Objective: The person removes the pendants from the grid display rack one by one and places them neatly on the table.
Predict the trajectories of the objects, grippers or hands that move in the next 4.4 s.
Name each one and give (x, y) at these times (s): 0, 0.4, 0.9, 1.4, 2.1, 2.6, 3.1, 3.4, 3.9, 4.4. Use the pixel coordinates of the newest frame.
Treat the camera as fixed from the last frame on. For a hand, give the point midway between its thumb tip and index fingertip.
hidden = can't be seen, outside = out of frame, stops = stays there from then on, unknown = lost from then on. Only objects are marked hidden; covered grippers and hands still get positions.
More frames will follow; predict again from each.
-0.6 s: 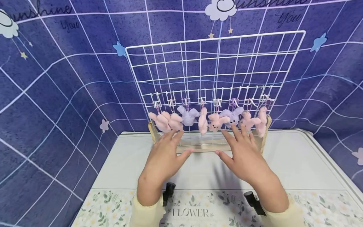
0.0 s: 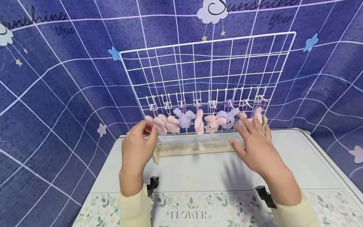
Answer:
pink plush bunny pendant: (258, 116) (258, 116) (258, 116) (257, 122) (258, 120) (259, 121) (263, 129) (262, 134) (263, 140) (263, 151)
left hand: (150, 127) (139, 122) (137, 119) (143, 118) (146, 121) stops
right hand: (229, 133) (237, 126) (255, 116) (256, 109) (256, 112) (260, 109) (259, 115) (261, 117) (258, 124) (252, 142)

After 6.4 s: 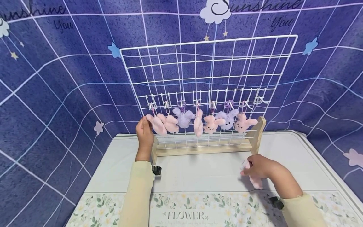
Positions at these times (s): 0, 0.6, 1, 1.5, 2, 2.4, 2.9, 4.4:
right hand: (242, 171) (243, 173) (243, 174) (242, 168) (238, 143) (240, 131) (238, 128) (239, 123)

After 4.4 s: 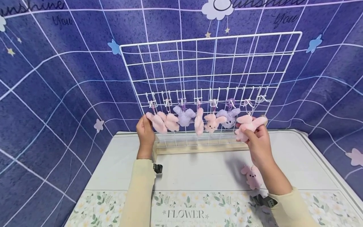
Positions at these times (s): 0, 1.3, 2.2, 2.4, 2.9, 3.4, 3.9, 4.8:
pink plush bunny pendant: (248, 127) (250, 130) (237, 144) (237, 147) (235, 151) (234, 153) (233, 160) (237, 173)
right hand: (240, 122) (241, 129) (230, 146) (228, 148) (231, 154) (229, 157) (230, 163) (230, 169)

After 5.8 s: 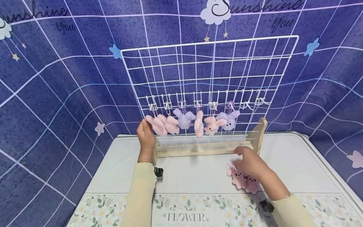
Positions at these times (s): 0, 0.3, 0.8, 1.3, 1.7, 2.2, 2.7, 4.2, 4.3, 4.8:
purple plush bunny pendant: (229, 121) (229, 121) (229, 121) (229, 121) (229, 123) (230, 125) (237, 131) (239, 133) stops
right hand: (229, 157) (226, 140) (227, 133) (228, 131) (228, 131) (229, 134) (229, 135) (233, 137) (233, 138) (230, 140)

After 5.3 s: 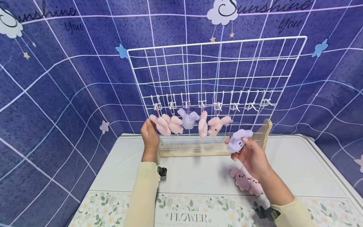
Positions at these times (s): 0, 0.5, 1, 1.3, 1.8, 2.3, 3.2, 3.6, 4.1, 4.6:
purple plush bunny pendant: (238, 141) (233, 146) (228, 152) (229, 153) (230, 158) (227, 168) (227, 181) (227, 181) (226, 178) (225, 178)
right hand: (234, 139) (228, 143) (221, 150) (223, 153) (223, 154) (220, 161) (221, 177) (221, 175) (221, 171) (215, 151)

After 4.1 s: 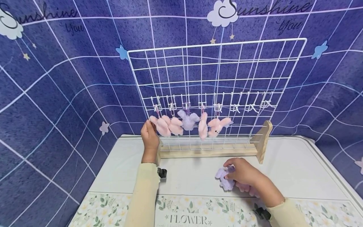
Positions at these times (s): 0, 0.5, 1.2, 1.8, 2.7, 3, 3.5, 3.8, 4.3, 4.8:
pink plush bunny pendant: (217, 127) (217, 127) (217, 127) (220, 127) (220, 133) (220, 134) (220, 135) (220, 135) (220, 137) (221, 139)
right hand: (221, 173) (215, 153) (216, 140) (219, 137) (218, 137) (218, 137) (217, 138) stops

